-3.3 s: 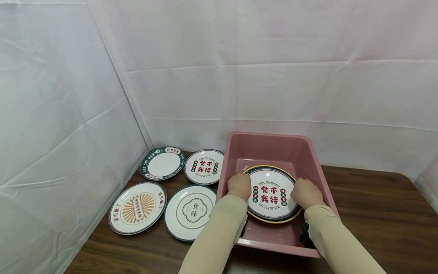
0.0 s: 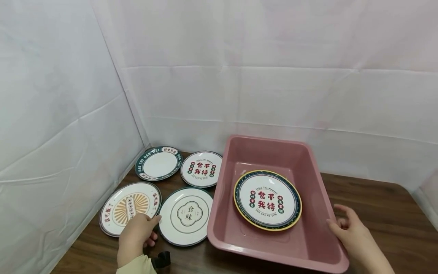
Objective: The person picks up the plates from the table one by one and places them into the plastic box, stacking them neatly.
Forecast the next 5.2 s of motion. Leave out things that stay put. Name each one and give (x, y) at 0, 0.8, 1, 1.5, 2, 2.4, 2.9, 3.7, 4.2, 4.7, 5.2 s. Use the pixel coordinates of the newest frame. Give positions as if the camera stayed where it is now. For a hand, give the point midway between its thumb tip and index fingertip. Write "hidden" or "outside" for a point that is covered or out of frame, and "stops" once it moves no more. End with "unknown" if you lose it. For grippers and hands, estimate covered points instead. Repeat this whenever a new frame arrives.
teal-rimmed plate with flower outline: (188, 215) (187, 215) (187, 214) (184, 209) (178, 184) (225, 190) (274, 213) (275, 213) (278, 202) (279, 161) (278, 149)
left hand: (163, 222) (167, 216) (167, 209) (164, 194) (152, 181) (192, 181) (235, 192) (237, 191) (239, 178) (239, 146) (240, 141)
right hand: (327, 209) (324, 207) (324, 207) (324, 208) (341, 207) (328, 207) (314, 207) (313, 205) (318, 193) (319, 157) (314, 147)

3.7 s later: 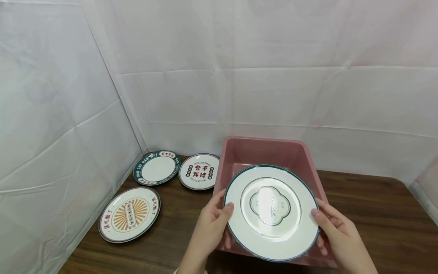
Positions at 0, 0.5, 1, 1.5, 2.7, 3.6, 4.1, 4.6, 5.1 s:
teal-rimmed plate with flower outline: (271, 212) (274, 200) (274, 160) (273, 148) (266, 168) (267, 188) (267, 195) stops
left hand: (235, 192) (236, 178) (235, 147) (236, 142) (236, 161) (242, 183) stops
right hand: (310, 202) (314, 191) (313, 155) (309, 146) (294, 164) (296, 182) unknown

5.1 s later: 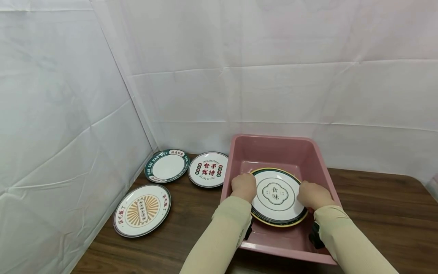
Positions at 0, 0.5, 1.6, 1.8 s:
right hand: (302, 192) (301, 194) (299, 190) (301, 176)

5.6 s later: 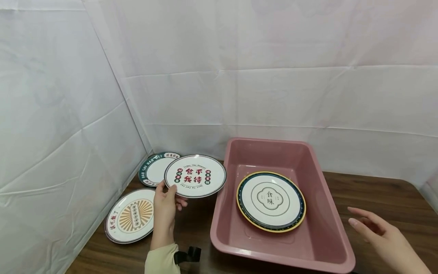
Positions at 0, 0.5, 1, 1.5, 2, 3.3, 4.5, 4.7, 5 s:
white plate with red characters: (195, 176) (239, 178) (278, 196) (283, 203) (280, 213) (285, 180) (272, 171) (272, 178) (270, 191)
left hand: (175, 179) (211, 180) (244, 188) (250, 195) (243, 189) (245, 155) (242, 162) (242, 171) (244, 182)
right hand: (346, 210) (330, 205) (323, 200) (324, 200) (320, 201) (324, 172) (302, 167) (300, 173) (300, 185)

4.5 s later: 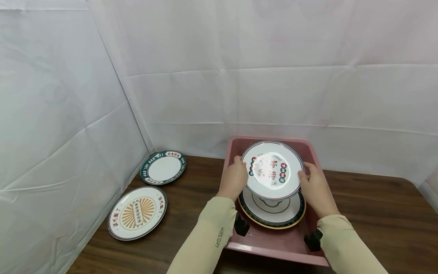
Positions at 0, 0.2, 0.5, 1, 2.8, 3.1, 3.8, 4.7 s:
white plate with red characters: (272, 170) (272, 176) (270, 189) (270, 195) stops
orange sunburst plate: (138, 213) (138, 213) (138, 213) (138, 213) (138, 213) (138, 212) (138, 211) (149, 194)
left hand: (243, 161) (243, 169) (245, 181) (247, 184) (104, 212) (116, 221) (122, 224) (130, 197)
right hand: (302, 165) (300, 172) (300, 183) (300, 189) (362, 206) (354, 216) (344, 223) (355, 219)

